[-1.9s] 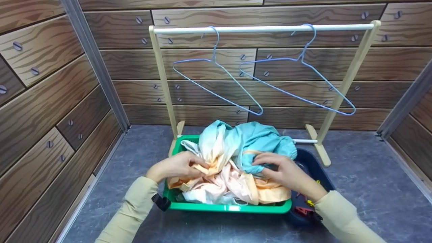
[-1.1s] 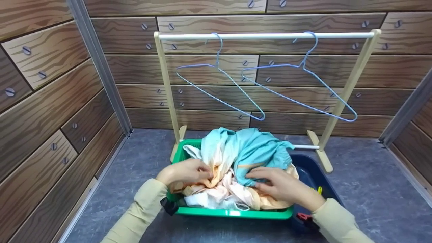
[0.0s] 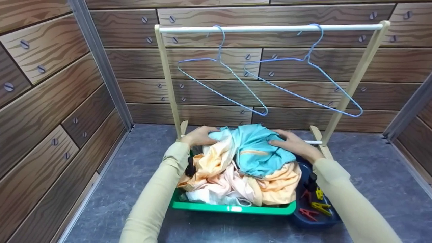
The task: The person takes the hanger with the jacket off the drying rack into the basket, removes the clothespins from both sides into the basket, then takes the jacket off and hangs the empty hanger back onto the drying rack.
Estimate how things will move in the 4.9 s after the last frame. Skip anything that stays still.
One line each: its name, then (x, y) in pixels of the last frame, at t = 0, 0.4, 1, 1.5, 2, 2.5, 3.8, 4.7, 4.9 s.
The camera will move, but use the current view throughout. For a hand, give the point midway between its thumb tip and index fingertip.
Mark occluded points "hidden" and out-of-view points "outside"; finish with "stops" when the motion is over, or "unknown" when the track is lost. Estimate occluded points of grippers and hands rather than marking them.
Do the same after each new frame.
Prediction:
left hand: (226, 139) (222, 142) (219, 135) (214, 131) (218, 153) (210, 174) (212, 137) (210, 138) (209, 134)
right hand: (273, 139) (272, 140) (280, 132) (279, 134) (279, 153) (275, 167) (274, 142) (275, 135) (277, 131)

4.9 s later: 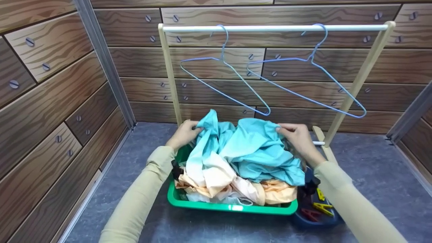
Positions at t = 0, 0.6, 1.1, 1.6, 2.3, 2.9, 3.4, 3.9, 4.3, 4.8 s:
teal and peach jacket: (239, 160) (239, 166) (237, 168) (235, 167) (237, 167) (242, 168) (242, 168) (239, 158) (233, 169) (234, 172)
left hand: (212, 133) (224, 160) (223, 175) (218, 181) (214, 146) (241, 142) (233, 139) (223, 129) (218, 159) (212, 184)
right hand: (279, 131) (277, 153) (268, 171) (269, 178) (292, 160) (290, 168) (294, 169) (289, 151) (273, 161) (273, 169)

